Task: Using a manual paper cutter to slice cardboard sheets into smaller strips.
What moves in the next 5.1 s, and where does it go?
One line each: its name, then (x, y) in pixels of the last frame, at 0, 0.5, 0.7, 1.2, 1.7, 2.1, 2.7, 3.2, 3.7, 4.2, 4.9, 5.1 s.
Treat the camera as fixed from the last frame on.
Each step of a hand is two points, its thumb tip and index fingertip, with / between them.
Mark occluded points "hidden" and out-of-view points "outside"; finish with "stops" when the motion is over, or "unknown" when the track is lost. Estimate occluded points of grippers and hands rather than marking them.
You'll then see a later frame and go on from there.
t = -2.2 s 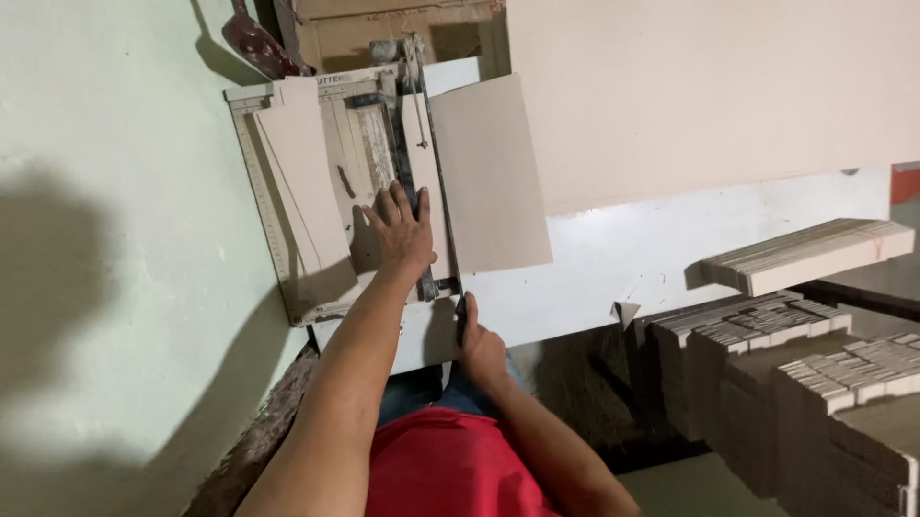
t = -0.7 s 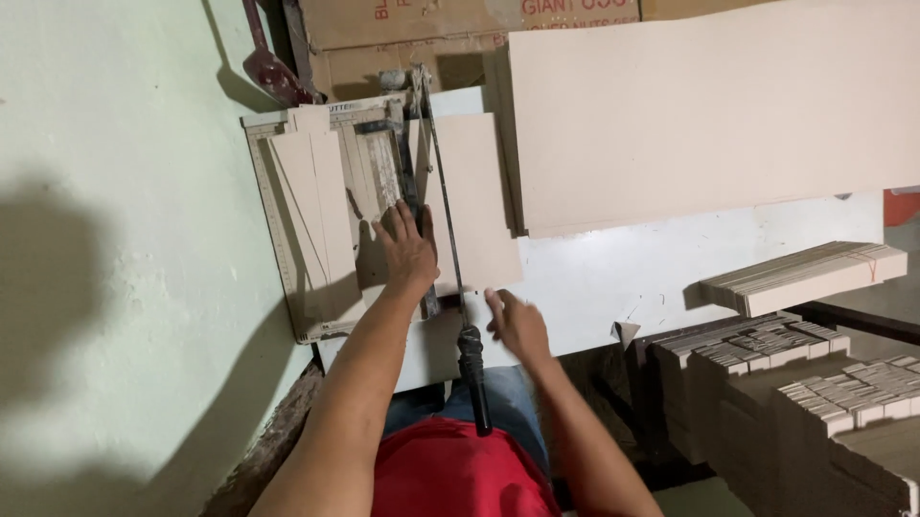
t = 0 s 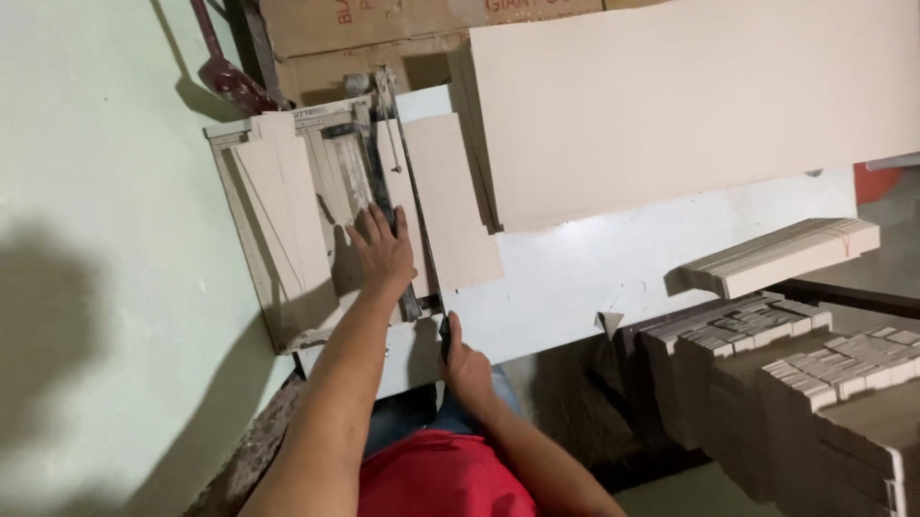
short cardboard sheet: (453, 203) (453, 203) (453, 203) (452, 221) (427, 202) (428, 197) (447, 200) (444, 188) (438, 218) (415, 196) (430, 196) (430, 196)
cardboard strip: (400, 194) (401, 213) (320, 216) (291, 199) (293, 198) (293, 198) (293, 198) (293, 198) hidden hidden hidden hidden
cardboard strip: hidden hidden hidden hidden hidden hidden (403, 194) (355, 215) (293, 195) stops
left hand: (414, 269)/(397, 205) (424, 288)/(427, 285) (384, 301)/(388, 304) (362, 288)/(358, 274) (420, 271)/(396, 211) (412, 274)/(396, 205) (415, 274)/(400, 208) (399, 304)/(397, 308) (357, 283)/(355, 268) (413, 268)/(394, 205) (415, 268)/(400, 204) (429, 256)/(420, 234)
right hand: (448, 351)/(453, 308) (462, 294)/(472, 286) (464, 274)/(504, 238) (489, 275)/(491, 262) (467, 250)/(474, 235) (416, 351)/(452, 299) (440, 339)/(452, 316) (451, 270)/(478, 230) (464, 263)/(465, 250) (448, 251)/(449, 230) (444, 355)/(456, 314) (435, 326)/(447, 299)

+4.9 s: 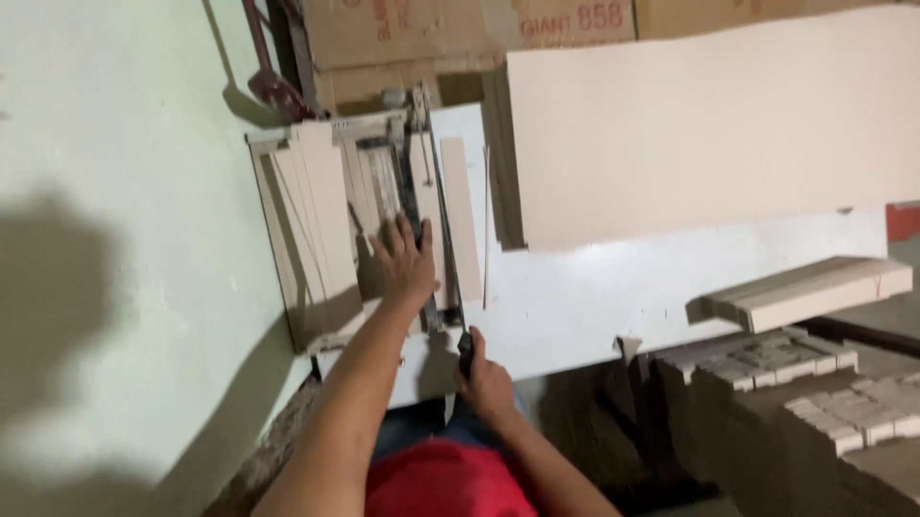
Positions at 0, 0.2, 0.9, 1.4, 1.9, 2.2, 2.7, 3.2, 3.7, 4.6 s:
short cardboard sheet: (460, 218) (460, 218) (454, 221) (431, 218) (424, 210) (426, 211) (424, 207) (429, 225) (352, 282) (307, 182)
cardboard strip: (428, 213) (425, 216) (320, 206) (315, 203) (313, 215) (313, 215) (313, 215) (313, 215) (313, 215) hidden
left hand: (437, 284)/(426, 221) (453, 274)/(445, 252) (363, 258)/(307, 208) (338, 241)/(287, 215) (430, 278)/(420, 219) (427, 279)/(412, 219) (418, 278)/(418, 218) (455, 303)/(453, 294) (369, 311)/(381, 310) (330, 201)/(288, 193)
right hand: (461, 372)/(475, 332) (459, 346)/(470, 318) (469, 267)/(483, 253) (456, 259)/(451, 243) (429, 248)/(428, 254) (467, 302)/(476, 285) (465, 370)/(469, 325) (489, 382)/(492, 339) (548, 353)/(557, 340) (570, 376)/(582, 370)

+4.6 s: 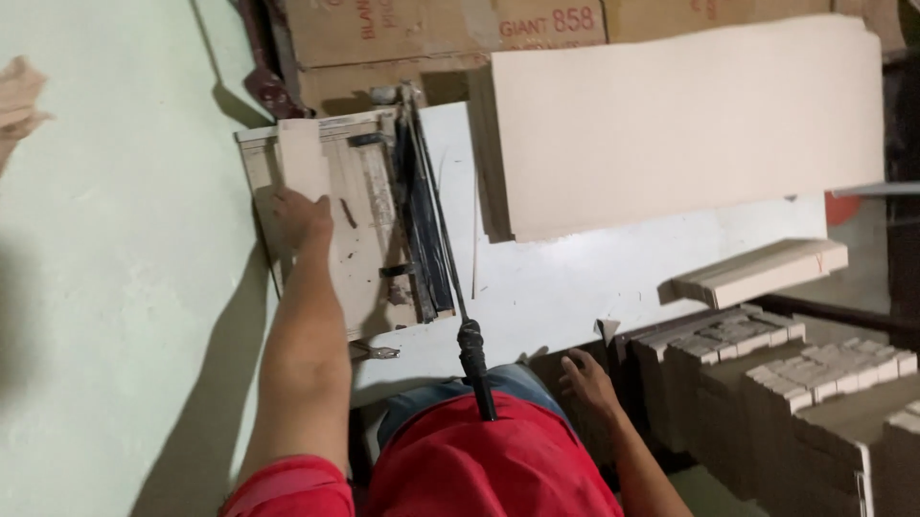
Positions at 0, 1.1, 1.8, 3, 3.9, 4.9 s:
short cardboard sheet: (302, 180) (304, 213) stops
long cardboard sheet: (690, 126) (712, 127) (688, 186) (609, 167) (618, 166) (618, 166)
cardboard strip: hidden hidden hidden hidden (415, 199) (353, 219)
left hand: (326, 198)/(284, 191) (544, 225)/(524, 227) (449, 265)/(448, 256) (423, 265)/(407, 207) (426, 231)/(414, 224) (378, 271)/(377, 260)
right hand: (560, 357)/(569, 352) (579, 335)/(580, 328) (575, 276)/(567, 298) (479, 277)/(480, 300) (465, 343)/(476, 301) (518, 280)/(522, 284)

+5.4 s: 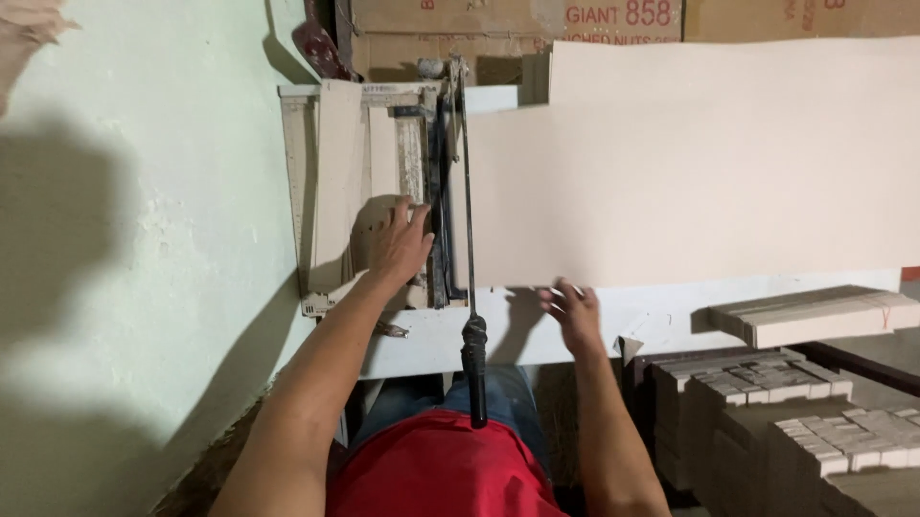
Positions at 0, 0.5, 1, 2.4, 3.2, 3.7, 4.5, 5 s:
long cardboard sheet: (690, 190) (680, 198) (670, 186) (685, 209) (676, 188) (679, 188) (691, 207) (668, 194)
cardboard strip: hidden hidden hidden hidden hidden (451, 182) (337, 177) (327, 178)
left hand: (430, 234)/(426, 209) (457, 237)/(449, 190) (445, 253)/(444, 193) (370, 219)/(355, 180) (448, 258)/(444, 194) (445, 258)/(446, 193) (345, 244)/(350, 242) (458, 254)/(449, 190)
right hand: (562, 278)/(565, 283) (547, 282)/(542, 289) (525, 290)/(523, 300) (559, 291)/(561, 301) (505, 287)/(504, 301) (465, 347)/(477, 305) (584, 290)/(587, 291) (544, 283)/(553, 273)

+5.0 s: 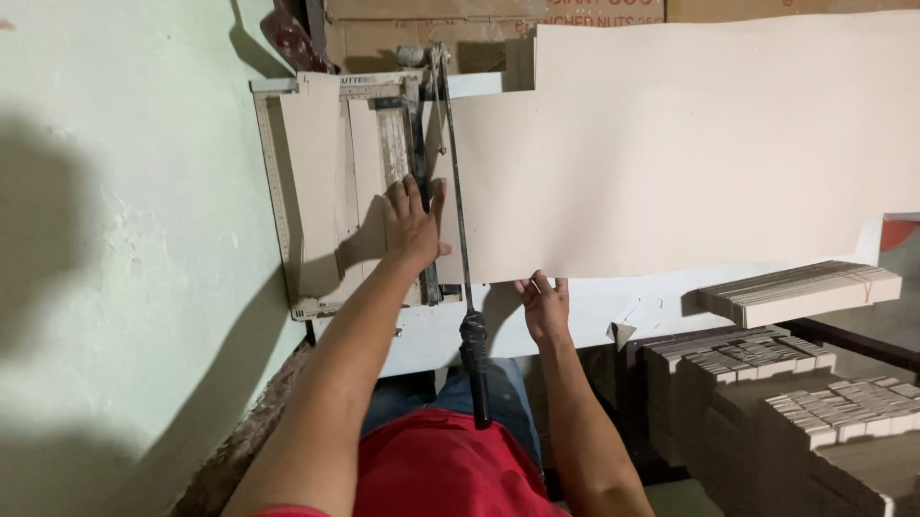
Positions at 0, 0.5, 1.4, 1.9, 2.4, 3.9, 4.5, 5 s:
long cardboard sheet: (661, 180) (647, 171) (658, 177) (664, 179) (678, 179) (653, 182) (665, 183) (643, 185)
cardboard strip: hidden hidden hidden (440, 173) (335, 181) (321, 171) (321, 171) hidden
cardboard strip: hidden hidden hidden hidden hidden (440, 181) (415, 201) (330, 160)
left hand: (452, 249)/(439, 184) (438, 248)/(421, 211) (440, 252)/(425, 188) (440, 248)/(441, 190) (369, 253)/(368, 258) (440, 262)/(441, 194) (426, 275)/(423, 275) (357, 263)/(351, 271)
right hand: (538, 273)/(547, 263) (541, 269)/(545, 265) (469, 330)/(489, 290) (458, 354)/(487, 305) (578, 260)/(580, 271) (462, 351)/(476, 305) (550, 270)/(567, 281) (523, 271)/(531, 278)

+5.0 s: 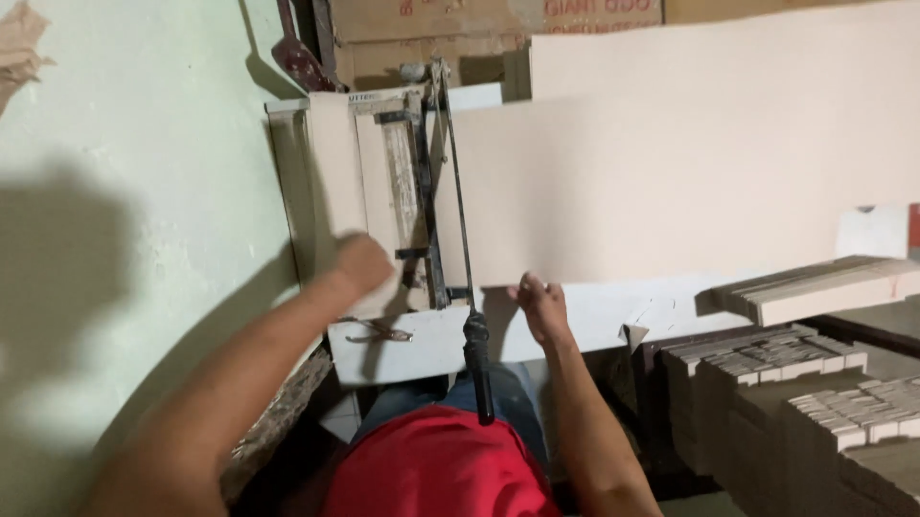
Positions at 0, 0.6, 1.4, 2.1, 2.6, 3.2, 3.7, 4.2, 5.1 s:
cardboard strip: hidden hidden hidden (445, 195) (407, 221) (326, 191) stops
left hand: (366, 275)/(360, 283) (359, 202)/(316, 178) (448, 255)/(437, 192) (445, 256)/(441, 194) (445, 272)/(432, 280) (363, 233)/(325, 190) (394, 239)/(378, 188) (448, 269)/(433, 209) (432, 285)/(429, 283)
right hand: (528, 278)/(536, 284) (525, 275)/(523, 277) (519, 271)/(516, 285) (469, 350)/(486, 306) (468, 223)/(465, 218) (559, 277)/(565, 284) (541, 281)/(543, 281) (485, 332)/(499, 300) (562, 266)/(586, 281)

